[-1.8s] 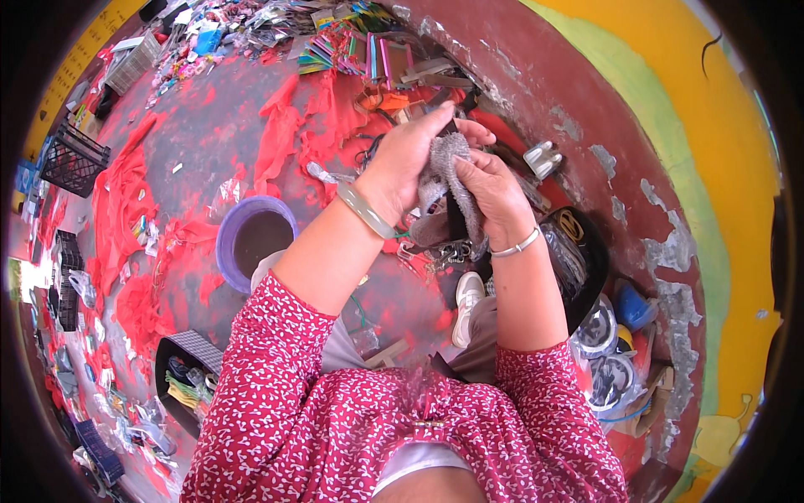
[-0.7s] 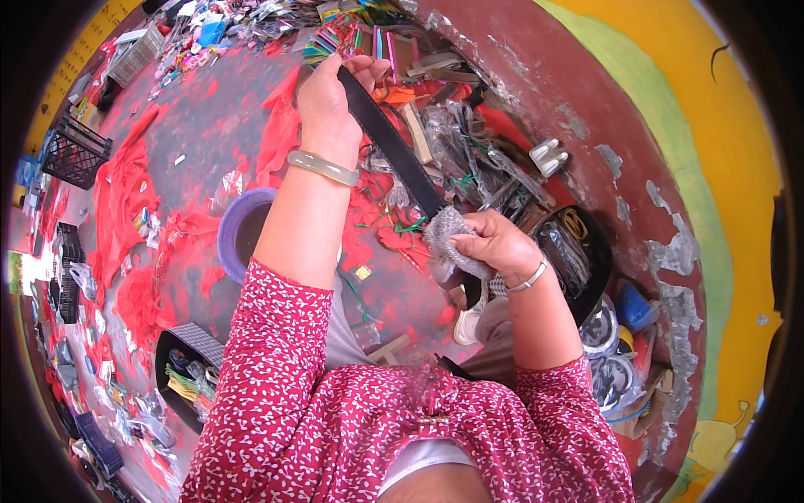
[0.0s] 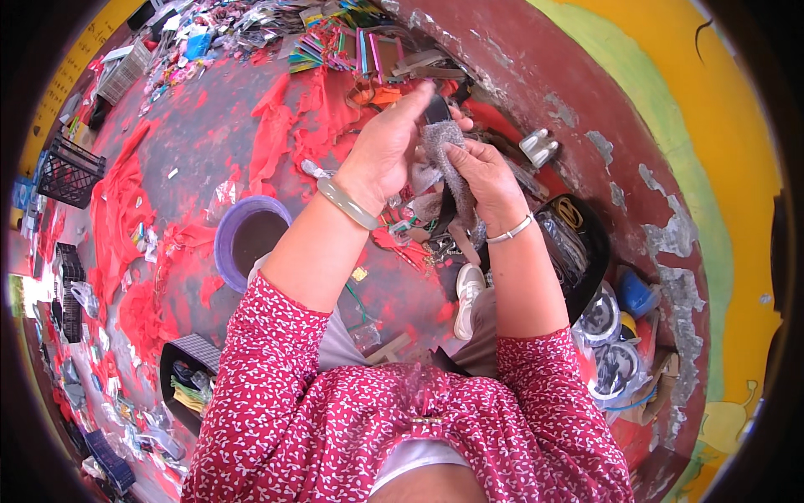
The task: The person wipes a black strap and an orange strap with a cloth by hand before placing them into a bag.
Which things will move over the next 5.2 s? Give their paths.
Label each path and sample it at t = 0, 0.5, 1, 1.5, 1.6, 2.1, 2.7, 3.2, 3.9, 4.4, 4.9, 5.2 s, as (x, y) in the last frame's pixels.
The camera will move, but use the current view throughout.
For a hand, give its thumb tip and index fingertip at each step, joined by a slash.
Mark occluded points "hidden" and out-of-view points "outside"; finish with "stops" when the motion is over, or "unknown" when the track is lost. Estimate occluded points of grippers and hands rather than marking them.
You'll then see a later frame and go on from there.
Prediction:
black belt with metal buckle: (438, 113) (417, 121) (370, 138) (386, 129) (433, 111) (433, 118) (430, 123) (427, 118) (371, 140) (455, 192) (401, 126) (401, 90)
gray cleaning cloth: (445, 163) (426, 179) (416, 232) (445, 218) (458, 188) (437, 163) (438, 184) (434, 172) (405, 227) (452, 163) (475, 165) (454, 169)
left hand: (421, 86)/(459, 114) (413, 88)/(437, 106) (331, 62)/(356, 68) (315, 58)/(357, 63) (358, 61)/(408, 79) (429, 98)/(449, 113) (426, 93)/(444, 107) (427, 91)/(446, 108) (333, 59)/(357, 65) (454, 124)/(469, 139) (392, 85)/(412, 98) (417, 99)/(436, 114)
right hand: (446, 144)/(434, 152) (431, 162)/(418, 168) (414, 229)/(405, 234) (454, 210)/(434, 213) (465, 173)/(444, 177) (439, 148)/(424, 154) (440, 170)/(422, 176) (429, 165)/(419, 164) (402, 230)/(389, 224) (465, 145)/(445, 153) (501, 130)/(475, 129) (449, 154)/(443, 147)

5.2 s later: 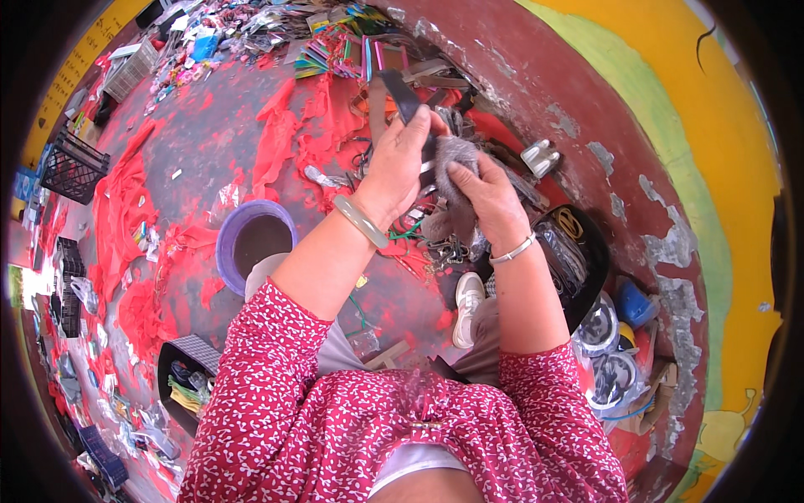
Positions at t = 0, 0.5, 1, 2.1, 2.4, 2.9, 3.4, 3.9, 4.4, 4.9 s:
black belt with metal buckle: (404, 101) (447, 121) (419, 137) (419, 125) (402, 129) (413, 135) (425, 135) (421, 141) (411, 148) (408, 147)
gray cleaning cloth: (455, 179) (447, 204) (452, 199) (456, 174) (429, 165) (434, 174) (422, 187) (457, 177) (485, 188) (443, 191)
left hand: (420, 110)/(438, 125) (447, 130)/(471, 154) (414, 109)/(442, 121) (412, 105)/(445, 118) (393, 103)/(425, 113) (401, 105)/(432, 119) (414, 112)/(456, 122) (404, 109)/(445, 114) (397, 115)/(419, 118) (395, 123)/(425, 121)
right hand: (451, 164)/(444, 157) (439, 189)/(432, 185) (449, 189)/(436, 175) (464, 174)/(463, 156) (435, 186)/(428, 175) (440, 197)/(429, 187) (437, 183)/(435, 170) (465, 162)/(467, 152) (520, 147)/(513, 135) (444, 177)/(442, 143)

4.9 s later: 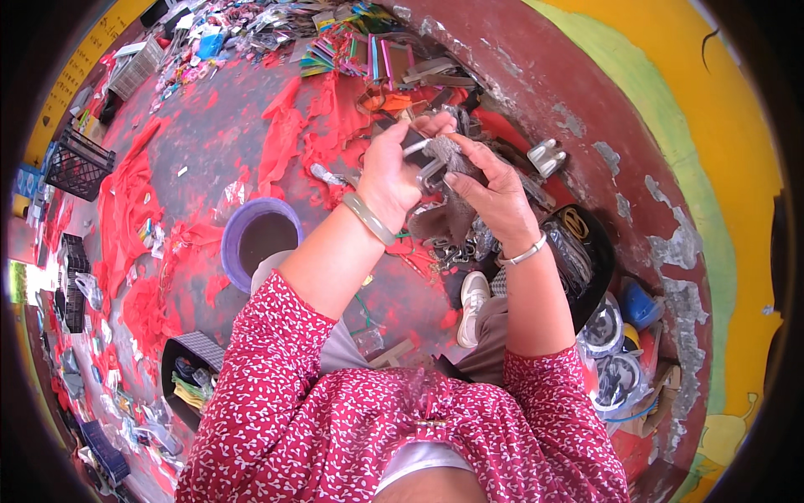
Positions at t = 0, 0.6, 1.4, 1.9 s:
black belt with metal buckle: (415, 145) (473, 149) (442, 132) (462, 145)
gray cleaning cloth: (450, 189) (495, 211) (468, 153) (472, 148)
left hand: (402, 120)/(432, 119) (475, 165)/(475, 129) (450, 154)/(442, 141) (450, 167)/(448, 158)
right hand: (451, 174)/(449, 141) (505, 145)/(492, 149) (486, 157)/(491, 138) (478, 155)/(478, 139)

